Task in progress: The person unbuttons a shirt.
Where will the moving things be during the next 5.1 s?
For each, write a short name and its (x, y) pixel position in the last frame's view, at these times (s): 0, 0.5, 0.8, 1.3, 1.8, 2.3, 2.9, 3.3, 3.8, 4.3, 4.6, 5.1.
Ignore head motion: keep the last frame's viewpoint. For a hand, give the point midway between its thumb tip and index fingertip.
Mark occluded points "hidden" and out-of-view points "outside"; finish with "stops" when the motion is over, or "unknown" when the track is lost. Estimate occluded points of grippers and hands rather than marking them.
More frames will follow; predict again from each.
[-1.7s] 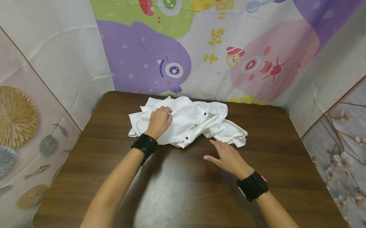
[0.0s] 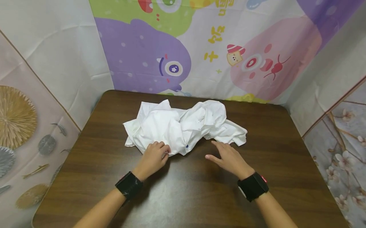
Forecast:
white button-up shirt: (183, 127) (182, 128) (181, 128) (180, 128) (180, 128) (180, 128) (180, 129) (179, 129) (181, 131) (182, 135) (182, 136) (179, 133)
left hand: (167, 151) (167, 155) (167, 155) (166, 155) (167, 154) (167, 155) (167, 151) (169, 131) (174, 128) (166, 138) (165, 126) (158, 117)
right hand: (206, 147) (206, 140) (206, 129) (207, 111) (204, 113) (206, 118) (209, 122) (206, 123) (202, 121) (204, 119) (207, 119) (218, 134)

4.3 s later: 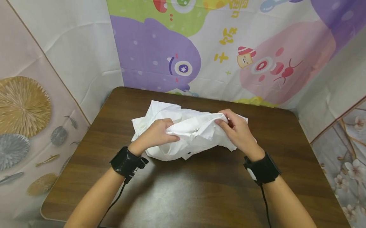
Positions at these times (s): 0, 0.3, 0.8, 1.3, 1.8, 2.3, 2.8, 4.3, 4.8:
white button-up shirt: (190, 134) (190, 135) (187, 132) (197, 136) (202, 135) (199, 130) (197, 127) (197, 129) (196, 130)
left hand: (174, 136) (174, 125) (168, 115) (166, 131) (157, 116) (155, 97) (162, 89) (174, 115) (147, 117)
right hand: (213, 119) (216, 120) (226, 135) (244, 115) (253, 113) (249, 108) (241, 102) (229, 117) (230, 142)

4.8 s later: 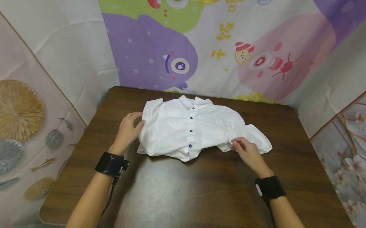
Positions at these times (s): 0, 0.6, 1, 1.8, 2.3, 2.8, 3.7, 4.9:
white button-up shirt: (194, 129) (194, 129) (194, 129) (193, 129) (192, 129) (193, 131) (193, 131) (192, 140)
left hand: (144, 117) (136, 127) (140, 127) (138, 118) (137, 123) (137, 132) (145, 134) (138, 137)
right hand: (228, 140) (227, 147) (225, 138) (247, 122) (244, 126) (241, 142) (238, 137) (242, 137)

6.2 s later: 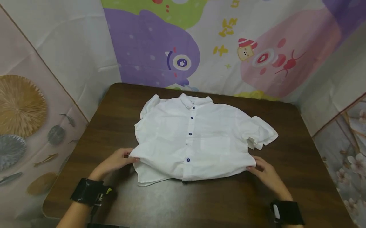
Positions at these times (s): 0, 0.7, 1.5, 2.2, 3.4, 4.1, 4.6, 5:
white button-up shirt: (193, 139) (192, 148) (192, 149) (192, 146) (192, 146) (192, 149) (192, 153) (191, 153)
left hand: (140, 156) (139, 150) (165, 136) (173, 134) (136, 155) (131, 158) unknown
right hand: (241, 161) (243, 163) (214, 145) (207, 142) (241, 170) (247, 163) (239, 177) (213, 157)

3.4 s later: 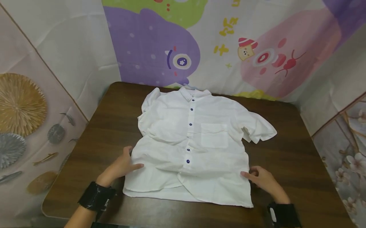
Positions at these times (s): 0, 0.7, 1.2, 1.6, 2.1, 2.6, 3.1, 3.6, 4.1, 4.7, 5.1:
right hand: (241, 169) (247, 163) (238, 176) (213, 156) (190, 157) (188, 157) (191, 155) (186, 166) (182, 177) (187, 173) (189, 167)

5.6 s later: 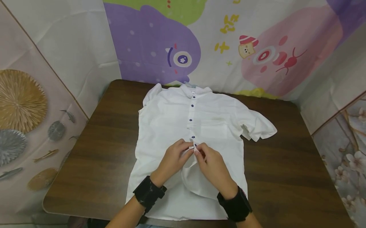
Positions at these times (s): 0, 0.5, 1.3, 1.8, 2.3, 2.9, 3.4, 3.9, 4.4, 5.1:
left hand: (192, 147) (193, 147) (192, 147) (193, 148) (193, 148) (186, 148) (178, 160) (178, 169) (179, 163) (180, 161)
right hand: (193, 151) (194, 145) (195, 143) (197, 143) (197, 145) (202, 147) (205, 162) (202, 169) (202, 164) (189, 149)

